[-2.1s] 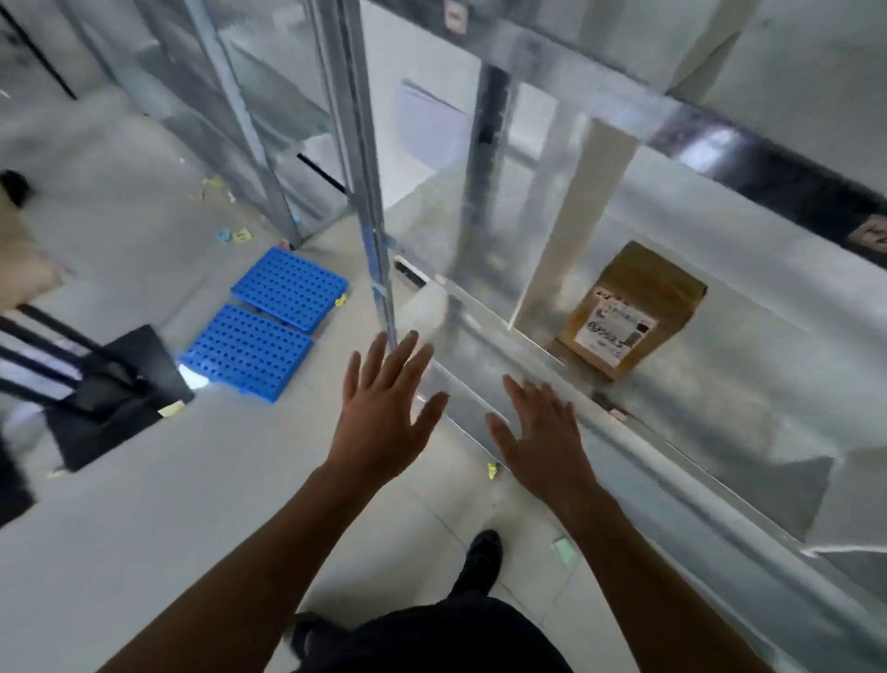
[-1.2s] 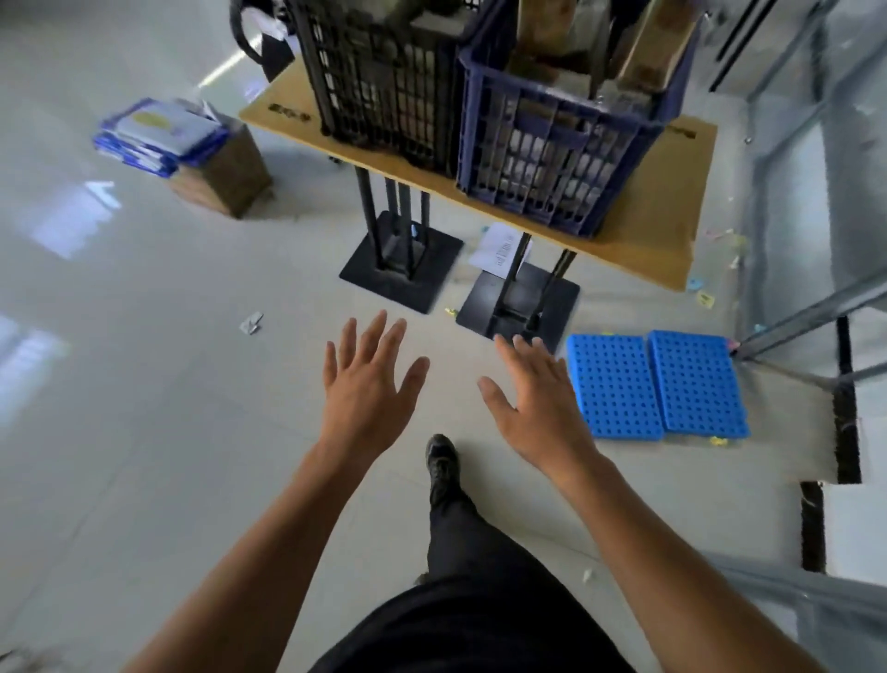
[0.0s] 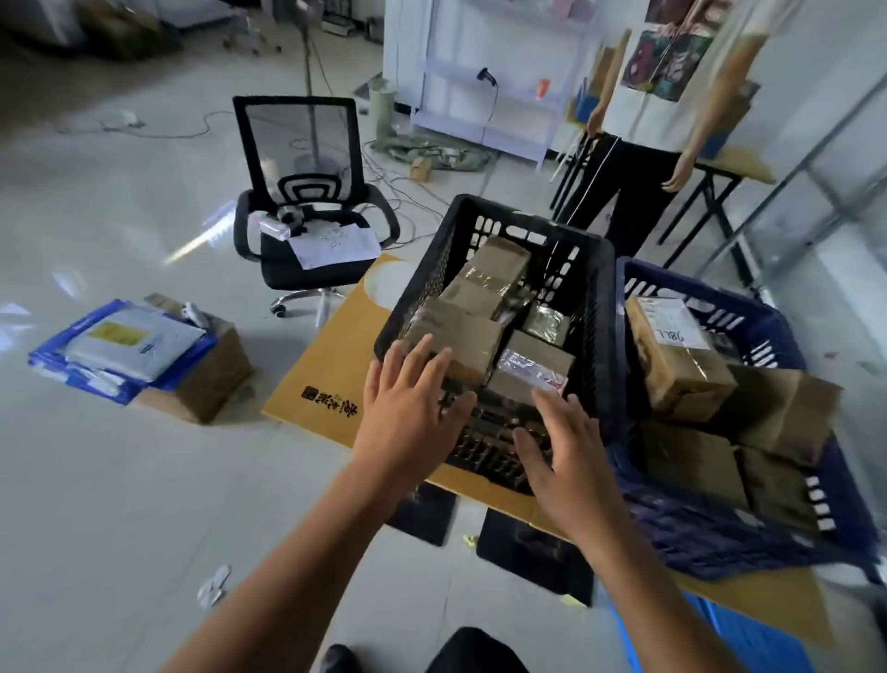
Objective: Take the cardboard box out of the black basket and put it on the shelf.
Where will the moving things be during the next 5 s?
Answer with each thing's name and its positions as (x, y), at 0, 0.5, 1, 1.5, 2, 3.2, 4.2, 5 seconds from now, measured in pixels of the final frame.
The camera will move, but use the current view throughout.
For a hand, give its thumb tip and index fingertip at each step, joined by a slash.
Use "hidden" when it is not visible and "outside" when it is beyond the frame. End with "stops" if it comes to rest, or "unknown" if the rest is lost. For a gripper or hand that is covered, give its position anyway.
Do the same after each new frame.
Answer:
long cardboard box with X-marked label: (486, 278) (486, 278) (495, 269) (528, 232) (448, 332) hidden hidden hidden
left hand: (472, 390)/(447, 341) (519, 287)/(497, 260) (509, 306)/(500, 266) (514, 244)/(507, 203) (397, 330)/(422, 280) unknown
right hand: (521, 428)/(535, 385) (522, 334)/(541, 310) (528, 318)/(542, 308) (536, 273)/(541, 249) (430, 354)/(494, 329) unknown

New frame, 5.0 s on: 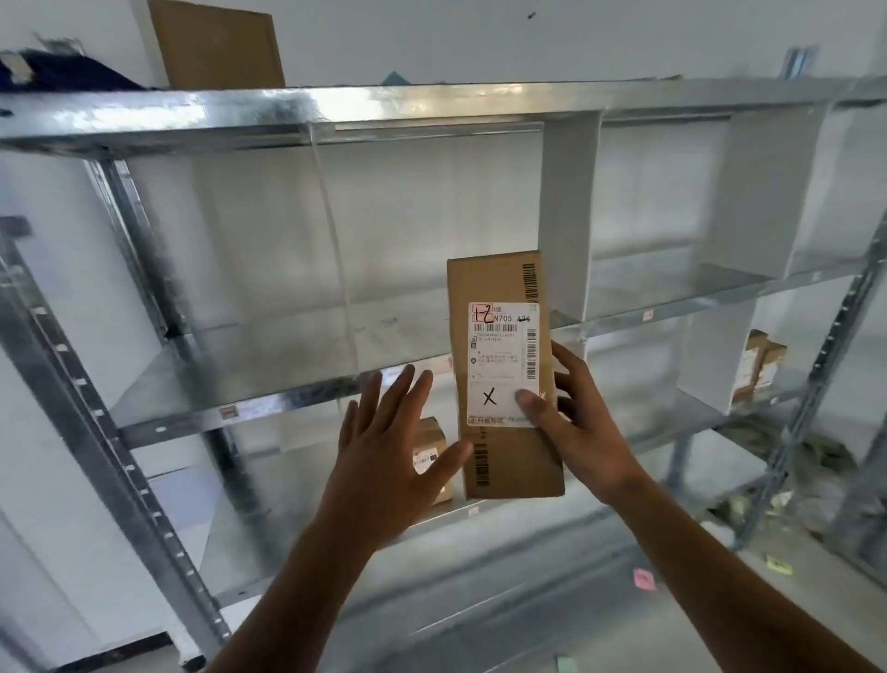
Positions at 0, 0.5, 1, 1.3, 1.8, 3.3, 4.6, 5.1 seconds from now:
long cardboard box with X-marked label: (504, 375) (424, 266) (418, 260) (413, 267) (418, 264) hidden hidden hidden
left hand: (465, 442)/(424, 370) (437, 315)/(394, 267) (429, 303)/(393, 260) (419, 314)/(382, 270) (427, 306)/(390, 268) unknown
right hand: (522, 394)/(543, 343) (442, 287)/(462, 253) (427, 283)/(440, 249) (418, 291)/(430, 255) (442, 304)/(445, 272) unknown

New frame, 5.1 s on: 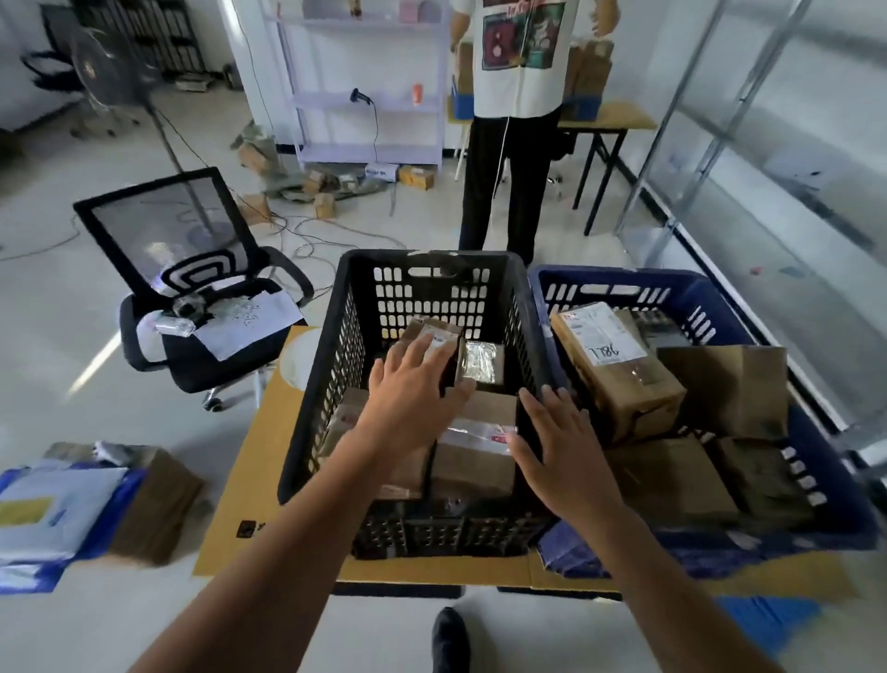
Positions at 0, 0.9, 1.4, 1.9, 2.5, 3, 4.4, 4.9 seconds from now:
small taped cardboard box with handwritten label: (481, 364) (490, 352) (467, 319) (510, 405) (411, 415) (390, 570) hidden hidden
left hand: (471, 379)/(452, 334) (507, 376)/(486, 337) (461, 336)/(445, 276) (458, 443)/(440, 349) (371, 435)/(341, 333) (400, 522)/(374, 332) unknown
right hand: (514, 429)/(526, 385) (507, 392)/(529, 355) (511, 375)/(542, 347) (545, 426)/(561, 379) (415, 453)/(513, 357) (438, 543)/(492, 444) unknown

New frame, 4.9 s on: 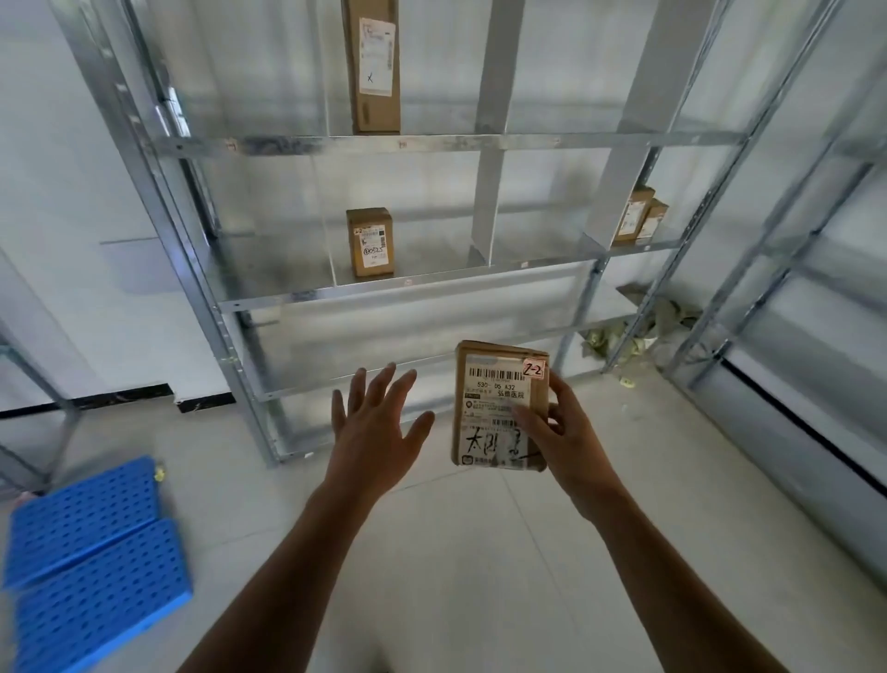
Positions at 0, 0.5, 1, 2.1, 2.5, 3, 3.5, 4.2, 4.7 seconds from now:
small taped cardboard box with handwritten label: (500, 407) (495, 350) (494, 302) (415, 237) (414, 226) (413, 228) (413, 228) hidden hidden
left hand: (429, 411)/(410, 368) (444, 352)/(433, 325) (452, 302)/(438, 285) (386, 212)/(375, 206) (390, 215)/(375, 208) (392, 214)/(375, 204) (373, 261)/(348, 256) (233, 546)/(168, 596) outside
right hand: (514, 407)/(528, 370) (503, 345)/(520, 325) (502, 302)/(510, 283) (422, 250)/(426, 226) (409, 225)/(410, 212) (408, 220)/(408, 211) (387, 250)/(372, 246) (227, 493)/(175, 498) outside

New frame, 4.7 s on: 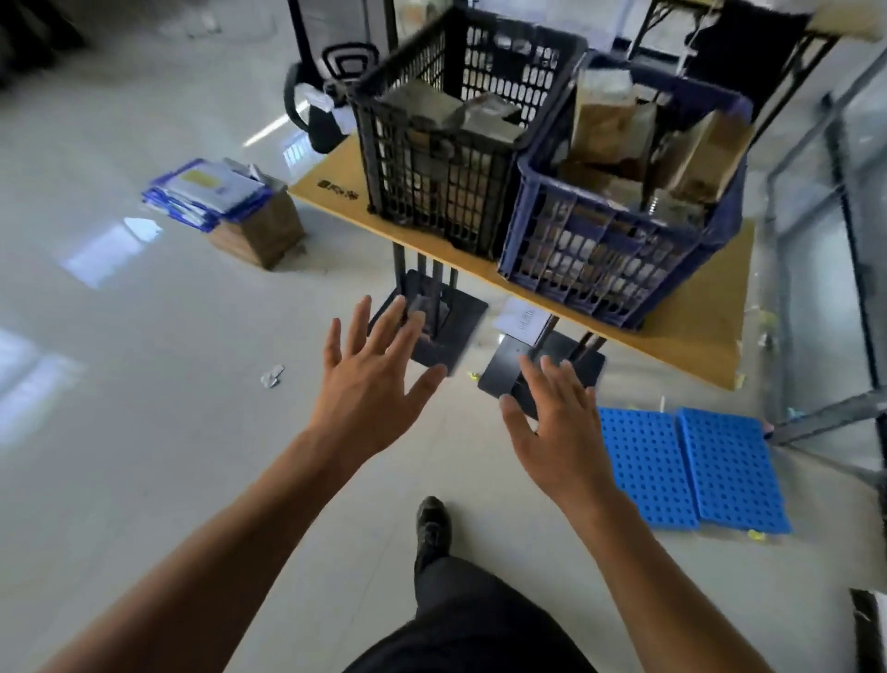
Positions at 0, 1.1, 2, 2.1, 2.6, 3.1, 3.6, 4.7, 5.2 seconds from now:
cardboard box with white and red tape: (492, 129) (492, 129) (492, 129) (492, 129) (488, 127) outside (370, 6) (399, 2) (408, 40)
left hand: (441, 365)/(418, 314) (450, 83)/(454, 63) (517, 125)/(503, 117) (523, 122)/(506, 115) (528, 115)/(508, 108) outside (342, 1)/(343, 2) (391, 43)/(382, 15) (384, 62)/(395, 65)
right hand: (508, 394)/(525, 350) (470, 89)/(501, 85) (499, 111)/(532, 113) (502, 109)/(533, 113) (505, 107)/(531, 113) (471, 13)/outside (412, 65)/(467, 37) (442, 42)/(452, 73) (446, 61)/(458, 71)

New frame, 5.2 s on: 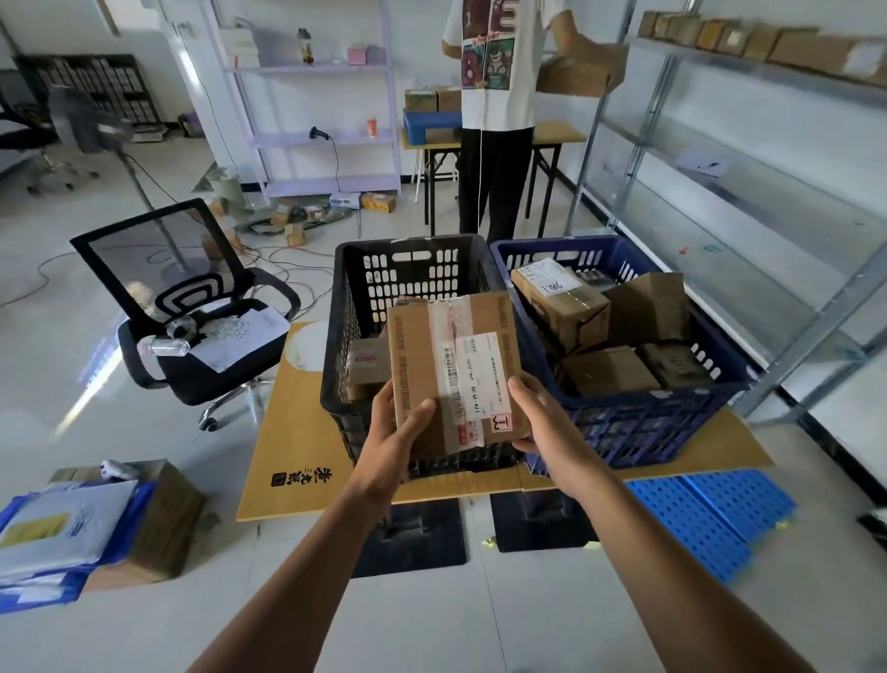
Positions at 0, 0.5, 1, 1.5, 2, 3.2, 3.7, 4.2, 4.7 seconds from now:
cardboard box with white and red tape: (456, 375) (494, 359) (524, 389) (540, 359) (709, 577) hidden hidden hidden hidden
left hand: (435, 405)/(409, 378) (418, 375)/(405, 360) (460, 355)/(452, 320) (510, 408)/(472, 358) (541, 550)/(529, 512) unknown
right hand: (503, 375)/(497, 365) (564, 364)/(547, 357) (591, 316)/(578, 307) (578, 386)/(597, 348) (741, 640)/(782, 622) unknown

